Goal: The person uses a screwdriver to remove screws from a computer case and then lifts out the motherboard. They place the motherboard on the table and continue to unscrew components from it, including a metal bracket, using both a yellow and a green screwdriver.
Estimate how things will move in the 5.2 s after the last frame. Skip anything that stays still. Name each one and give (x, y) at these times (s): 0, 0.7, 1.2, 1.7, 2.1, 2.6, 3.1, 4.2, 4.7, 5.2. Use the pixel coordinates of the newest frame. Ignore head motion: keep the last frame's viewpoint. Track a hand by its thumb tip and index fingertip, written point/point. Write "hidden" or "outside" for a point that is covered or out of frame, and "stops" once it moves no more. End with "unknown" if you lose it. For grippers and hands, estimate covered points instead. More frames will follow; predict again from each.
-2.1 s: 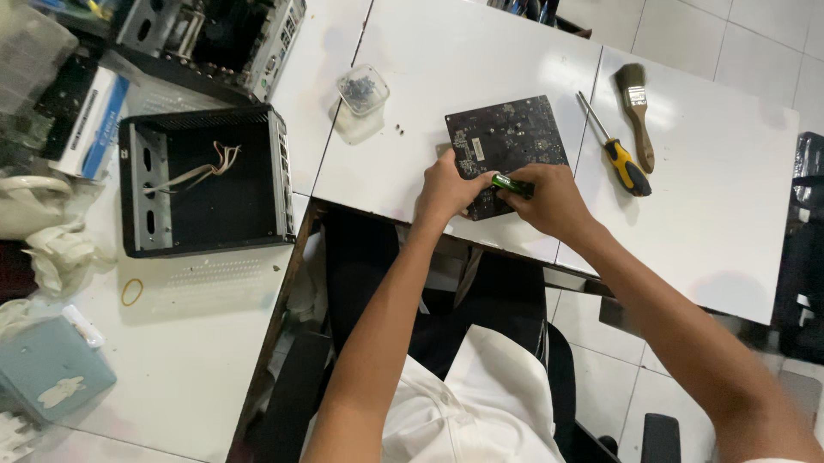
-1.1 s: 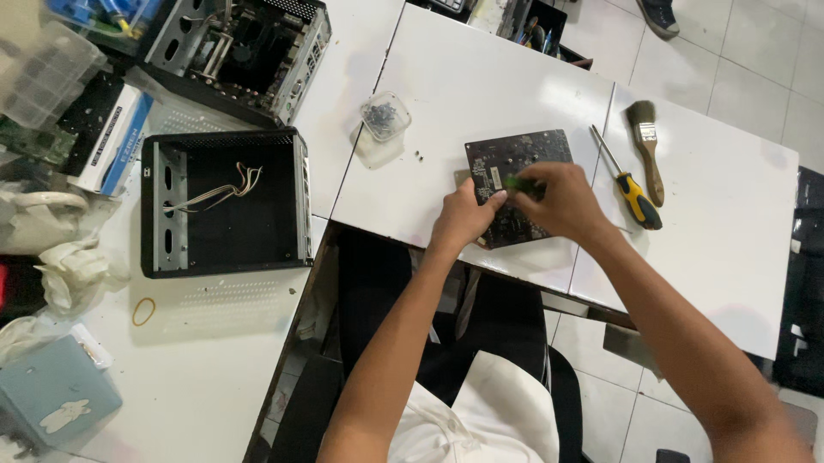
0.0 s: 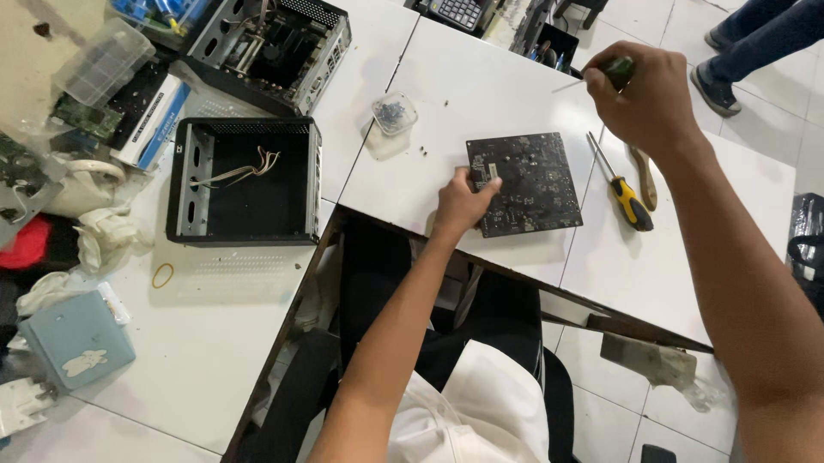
black motherboard: (524, 184) (521, 193) (520, 193) (520, 194) (521, 194) (522, 195) stops
green-handled screwdriver: (595, 80) (571, 135) (573, 132) (570, 133) (571, 130) (586, 118) (554, 124) (562, 144) (552, 138) (541, 130)
left hand: (498, 180)/(480, 179) (499, 165)/(463, 149) (500, 165)/(465, 150) (499, 165)/(464, 149) (500, 166)/(466, 149) (502, 166)/(466, 148) (501, 169)/(467, 151) (501, 170)/(470, 152) (542, 167)/(551, 140) (532, 155)/(535, 144)
right hand: (592, 71)/(589, 75) (569, 103)/(585, 131) (571, 100)/(583, 128) (566, 102)/(584, 129) (568, 99)/(582, 126) (596, 80)/(595, 122) (548, 113)/(551, 123) (565, 147)/(580, 136) (556, 125)/(557, 133) (627, 74)/(621, 66)

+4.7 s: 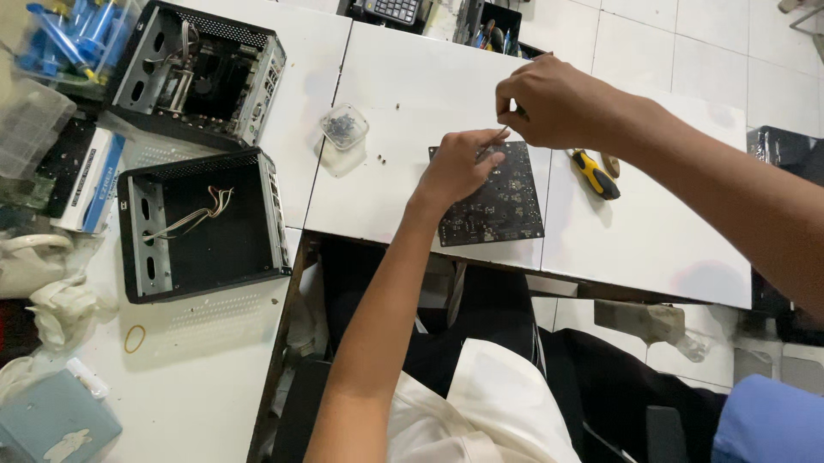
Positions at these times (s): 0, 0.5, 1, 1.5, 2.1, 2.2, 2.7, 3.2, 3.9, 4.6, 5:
green-handled screwdriver: (507, 127) (495, 121) (482, 114) (490, 122) (507, 130) (503, 124) (492, 124) (477, 132) (479, 126) (470, 104) (427, 139)
left hand: (503, 157)/(507, 128) (491, 147)/(492, 136) (494, 141)/(490, 132) (503, 148)/(486, 144) (515, 136)/(517, 128) (515, 135)/(517, 123) (513, 137)/(489, 132) (498, 138)/(508, 121) (511, 134)/(498, 128) (488, 119)/(477, 107) (455, 156)/(441, 151)
right hand: (508, 115)/(510, 123) (567, 56)/(559, 48) (490, 174)/(525, 144) (467, 178)/(474, 165) (463, 170)/(468, 176) (464, 167)/(468, 169) (466, 177)/(468, 164) (467, 175)/(467, 170) stops

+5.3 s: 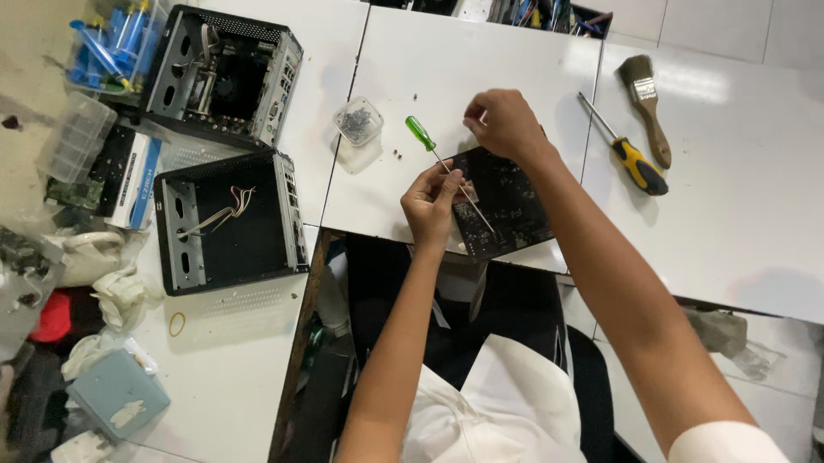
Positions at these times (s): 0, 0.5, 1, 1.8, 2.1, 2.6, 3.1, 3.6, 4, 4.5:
green-handled screwdriver: (440, 161) (438, 126) (501, 105) (533, 119) (517, 121) (524, 125) (544, 130) (553, 124) (540, 131) (539, 132)
left hand: (459, 171)/(452, 162) (457, 139)/(454, 125) (507, 119)/(515, 101) (535, 131)/(541, 119) (526, 135)/(523, 130) (531, 141)/(524, 136) (541, 148)/(533, 146) (523, 167)/(524, 154) (523, 167)/(525, 155) (526, 169)/(518, 160)
right hand: (468, 121)/(467, 116) (510, 129)/(512, 116) (513, 154)/(518, 133) (513, 154)/(519, 134) (512, 155)/(518, 133) (607, 98)/(605, 49) (543, 106)/(584, 112) (561, 113)/(597, 119) (550, 131)/(542, 138) (542, 110)/(542, 115)

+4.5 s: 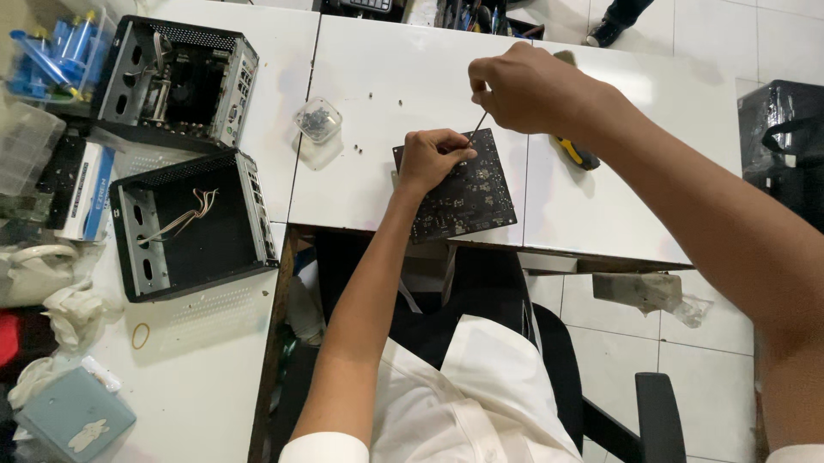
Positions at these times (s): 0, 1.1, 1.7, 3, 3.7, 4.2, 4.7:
green-handled screwdriver: (484, 116) (500, 94) (500, 99) (479, 112) (498, 110) (501, 109) (438, 92)
left hand: (477, 153)/(469, 145) (485, 145)/(491, 130) (486, 147)/(489, 132) (492, 139)/(486, 130) (504, 144)/(472, 141) (492, 147)/(487, 135) (470, 126)/(460, 120)
right hand: (483, 91)/(484, 97) (502, 84)/(496, 76) (503, 93)/(494, 83) (534, 68)/(527, 61) (509, 65)/(513, 74) (493, 92)/(501, 90) (480, 148)/(479, 135)

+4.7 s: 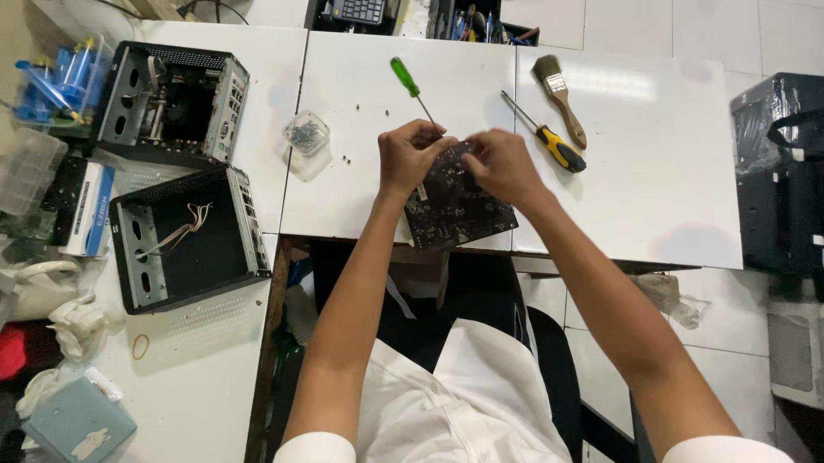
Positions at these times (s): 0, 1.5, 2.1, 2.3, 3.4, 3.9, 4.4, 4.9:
black motherboard: (458, 195) (457, 193) (470, 204) (475, 197) (489, 152) (445, 168) (435, 174) (436, 170)
green-handled screwdriver: (421, 103) (393, 144) (412, 160) (410, 160) (356, 143) (375, 134) (368, 135) (355, 127)
heatsink fan with metal plate: hidden hidden hidden hidden hidden (449, 163) (461, 167) (541, 151)
left hand: (454, 135)/(444, 129) (444, 145)/(436, 148) (460, 157)/(454, 158) (458, 155)/(452, 157) (386, 127)/(402, 133) (418, 153)/(411, 167) (424, 166)/(405, 168) (403, 171)/(386, 166)
right hand: (466, 156)/(465, 143) (485, 143)/(486, 139) (409, 110)/(406, 108) (426, 88)/(426, 72) (499, 169)/(510, 143) (437, 215)/(439, 170) (451, 180)/(466, 146) (544, 147)/(539, 144)

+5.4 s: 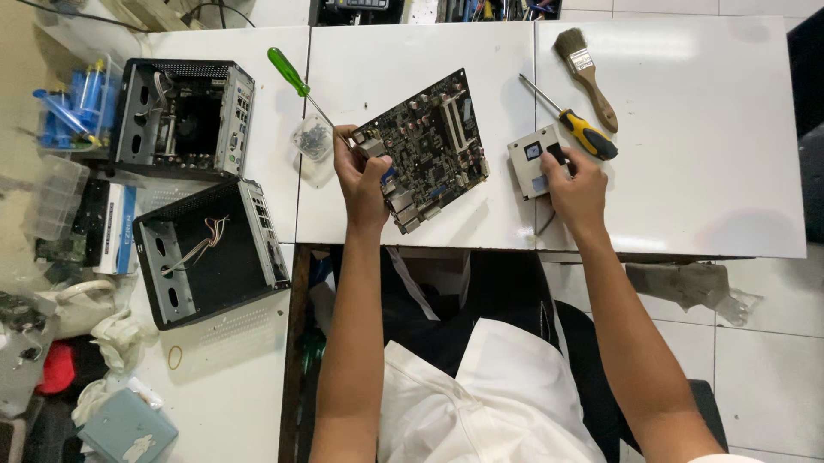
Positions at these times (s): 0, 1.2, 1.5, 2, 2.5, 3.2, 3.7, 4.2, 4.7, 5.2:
black motherboard: (420, 150) (460, 194) (460, 193) (461, 192) (462, 194) (467, 193) (466, 189) (464, 185) (462, 184) (458, 178)
green-handled screwdriver: (315, 105) (399, 116) (452, 109) (452, 106) (454, 108) (448, 104) (448, 103) (444, 102) stops
wooden-handled paintbrush: (586, 75) (612, 47) (528, 118) (485, 163) (487, 156) (473, 212) (468, 220) (449, 240) (440, 283) (485, 226)
left hand: (387, 159)/(362, 145) (421, 156)/(397, 140) (417, 159)/(428, 148) (422, 151)/(433, 156) (420, 154)/(434, 163) (421, 152)/(437, 133) (420, 151)/(437, 134) (421, 147)/(436, 135) (418, 150)/(435, 136) (411, 148)/(434, 131)
right hand: (544, 155)/(548, 154) (636, 62)/(633, 43) (559, 80)/(560, 90) (483, 156)/(486, 161) (485, 146)/(490, 161) (463, 206)/(471, 223) (465, 206)/(477, 223) (458, 231)/(464, 252) (437, 278)/(442, 287) (490, 220)/(501, 238)

